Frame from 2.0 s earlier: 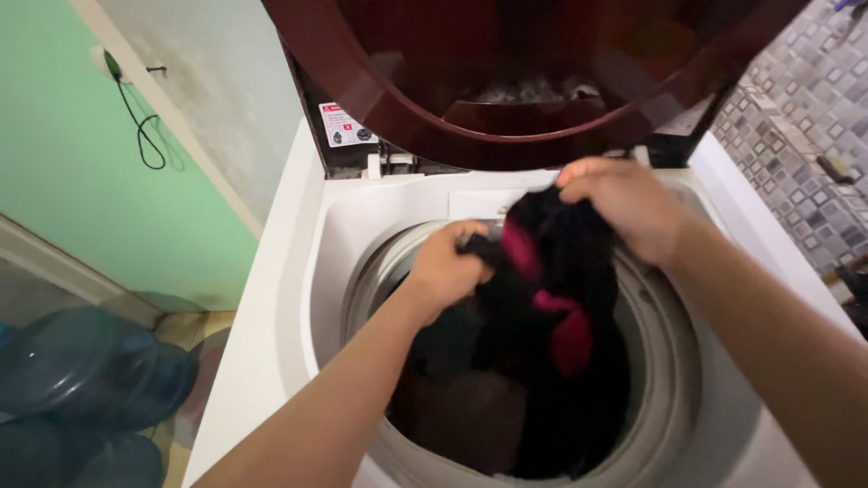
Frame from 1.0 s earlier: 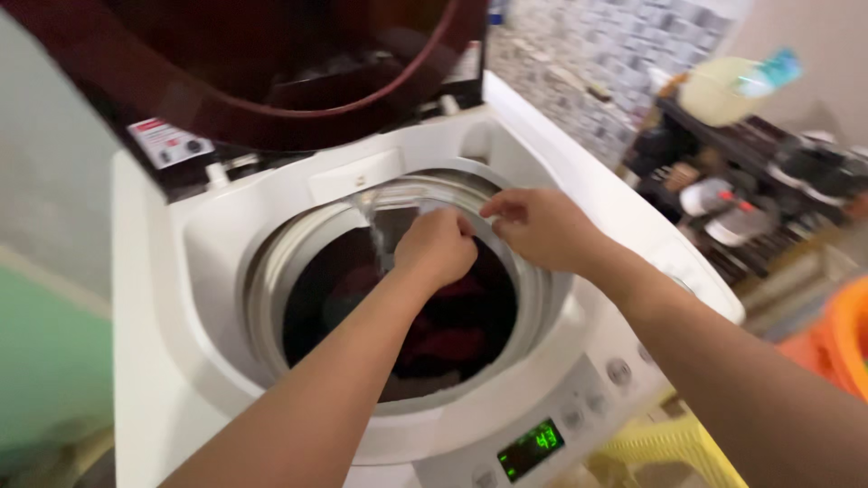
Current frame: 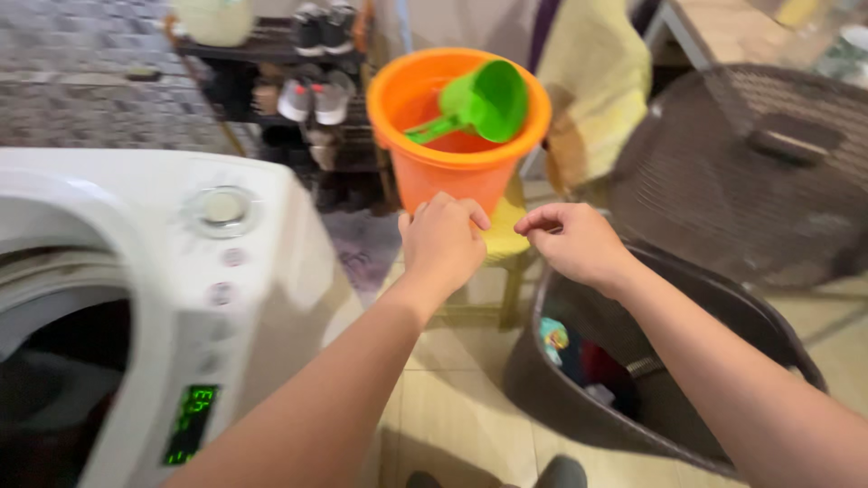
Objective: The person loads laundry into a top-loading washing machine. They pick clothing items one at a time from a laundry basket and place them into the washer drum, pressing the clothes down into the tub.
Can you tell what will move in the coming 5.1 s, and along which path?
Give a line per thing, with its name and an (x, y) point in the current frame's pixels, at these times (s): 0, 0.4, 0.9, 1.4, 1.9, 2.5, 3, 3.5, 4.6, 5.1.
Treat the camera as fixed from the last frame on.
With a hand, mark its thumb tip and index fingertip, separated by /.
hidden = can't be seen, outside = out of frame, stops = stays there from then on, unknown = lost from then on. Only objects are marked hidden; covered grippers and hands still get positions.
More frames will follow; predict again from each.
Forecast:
teal patterned garment: (552, 338) (552, 338) (552, 338) (552, 338) (547, 257) (619, 357) (688, 365) (505, 451) outside outside
white and dark gray clothes: (598, 396) (598, 396) (598, 396) (598, 396) (593, 323) (622, 375) (641, 312) (454, 250) (127, 414) (119, 431)
navy blue garment: (571, 363) (571, 363) (571, 363) (571, 363) (571, 363) (603, 381) (659, 414) outside hidden hidden
left hand: (468, 233)/(482, 229) (615, 286)/(628, 284) (635, 334)/(636, 321) (573, 313)/(587, 287) (533, 279)/(535, 270) (609, 339)/(602, 313) (639, 325)/(627, 311) (448, 375)/(444, 353) outside outside
right hand: (534, 235)/(522, 232) (682, 314)/(669, 307) (712, 363)/(701, 353) (643, 356)/(636, 325) (612, 329)/(605, 301) (665, 373)/(656, 369) (693, 334)/(685, 333) (497, 311)/(485, 303) (58, 443)/(96, 426) (109, 429)/(106, 437)

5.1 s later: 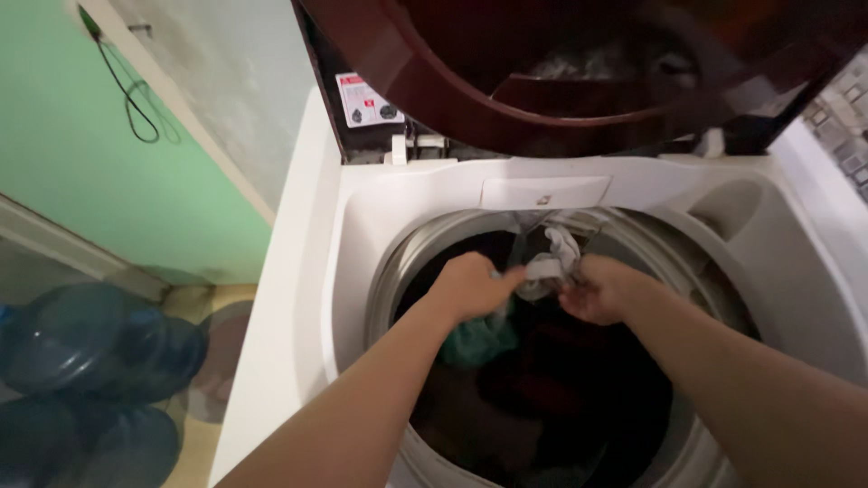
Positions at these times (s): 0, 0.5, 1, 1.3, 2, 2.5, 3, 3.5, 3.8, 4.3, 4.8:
teal patterned garment: (479, 336) (478, 302) (497, 306) (474, 309) (503, 306) (510, 299) (487, 294) (497, 314) (482, 303) (482, 309) (469, 312)
white and dark gray clothes: (551, 264) (532, 247) (539, 260) (546, 271) (546, 249) (552, 264) (559, 249) (559, 273) (546, 264) (559, 275) (572, 280)
left hand: (523, 280)/(483, 297) (503, 226)/(488, 235) (526, 232)/(514, 239) (504, 232)/(490, 245) (506, 237)/(500, 247) (509, 217)/(515, 224) (513, 224)/(502, 231) (507, 221)/(493, 242) (496, 242)/(485, 237) (509, 228)/(508, 236) (508, 202)/(494, 239)
right hand: (570, 273)/(562, 275) (543, 245)/(547, 247) (530, 234)/(519, 240) (534, 240)/(530, 244) (541, 210)/(532, 221) (540, 234)/(543, 241) (558, 218)/(553, 230) (539, 240)/(562, 254) (538, 229)/(532, 241) (531, 240)/(538, 258) (543, 230)/(539, 260)

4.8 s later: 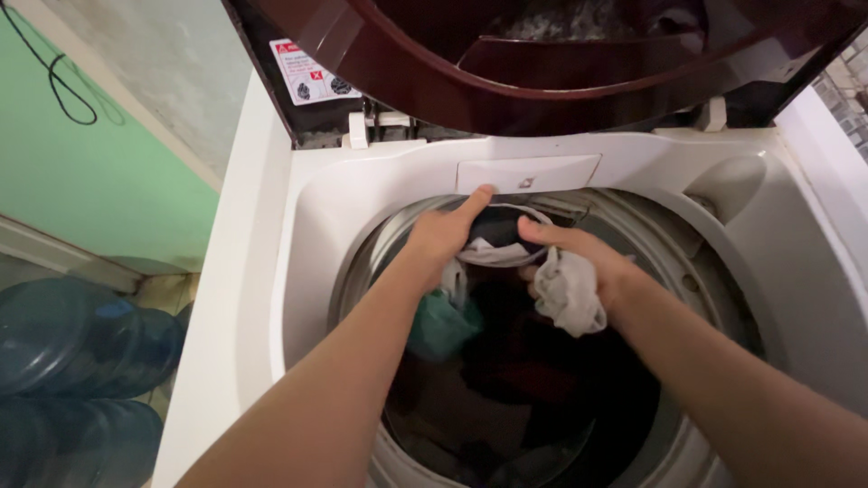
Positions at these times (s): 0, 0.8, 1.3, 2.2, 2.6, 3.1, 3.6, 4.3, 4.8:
teal patterned garment: (443, 320) (450, 303) (425, 382) (469, 320) (481, 295) (473, 306) (476, 306) (460, 333) (464, 315)
white and dark gray clothes: (559, 282) (542, 253) (537, 248) (537, 248) (562, 283) (522, 242) (528, 264) (533, 266) (501, 234)
left hand: (487, 194)/(474, 234) (436, 228)/(413, 218) (434, 297)/(425, 288) (477, 226)/(477, 252) (494, 232)/(497, 226) (492, 216)/(479, 219) (496, 238)/(491, 227) (508, 247)/(493, 277) (474, 218)/(476, 239)
right hand: (527, 226)/(523, 259) (539, 217)/(529, 227) (515, 209)/(535, 200) (527, 208)/(522, 210) (543, 236)/(534, 243) (523, 216)/(505, 214) (512, 219)/(505, 231) (514, 213)/(507, 232) (530, 206)/(515, 222)

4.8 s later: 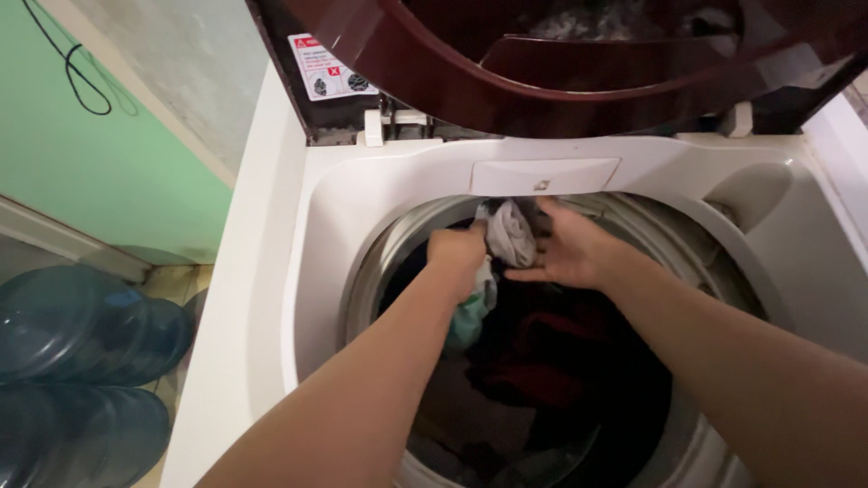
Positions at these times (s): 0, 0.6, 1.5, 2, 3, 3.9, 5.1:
teal patterned garment: (469, 314) (474, 315) (466, 313) (474, 336) (480, 309) (441, 332) (484, 297)
white and dark gray clothes: (510, 233) (520, 233) (499, 250) (514, 245) (515, 243) (498, 249) (516, 245)
left hand: (483, 217)/(484, 238) (510, 211)/(500, 236) (470, 209)/(468, 224) (503, 213)/(520, 251) (479, 199)/(488, 218) (462, 253)/(444, 268) (519, 241)/(520, 235)
right hand: (542, 206)/(525, 222) (526, 221)/(525, 224) (525, 231)/(509, 229) (530, 199)/(514, 204) (544, 222)/(526, 215) (527, 217)/(524, 212) (524, 211)/(513, 215)

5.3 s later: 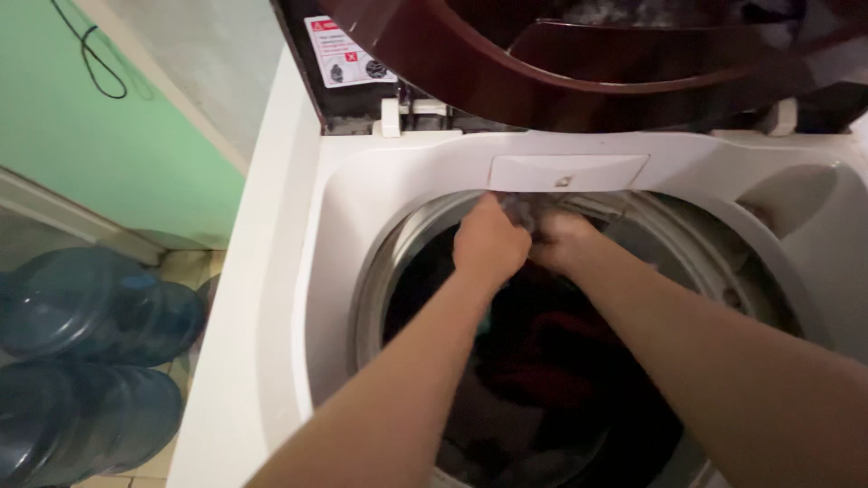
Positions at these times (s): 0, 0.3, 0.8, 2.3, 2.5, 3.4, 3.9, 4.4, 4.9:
teal patterned garment: (488, 309) (468, 314) (464, 322) (518, 229) (524, 235) (533, 236) (546, 242) (537, 269) (507, 267)
white and dark gray clothes: (523, 217) (543, 227) (532, 224) hidden hidden hidden hidden hidden hidden
left hand: (519, 226)/(499, 201) (485, 249)/(485, 238) (484, 259)/(486, 262) (492, 201)/(484, 243) (504, 192)/(509, 224) (517, 238)/(515, 214) (499, 238)/(501, 227) (504, 272)/(493, 273) (501, 301)/(499, 301)
right hand: (524, 197)/(511, 199) (537, 215)/(529, 211) (539, 195)/(526, 222) (557, 217)/(539, 210) (558, 214)/(534, 212) (542, 193)/(525, 210) (532, 215)/(529, 227) (538, 227)/(526, 251) (553, 296)/(567, 265)

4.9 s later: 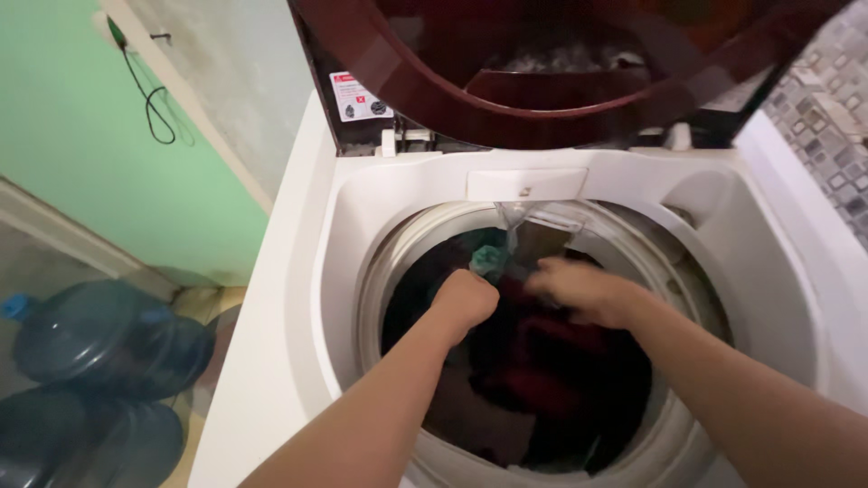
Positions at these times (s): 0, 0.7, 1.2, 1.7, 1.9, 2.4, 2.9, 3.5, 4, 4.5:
left hand: (488, 291)/(487, 295) (714, 383)/(686, 351) outside unknown
right hand: (532, 289)/(545, 268) (774, 395)/(759, 363) outside unknown

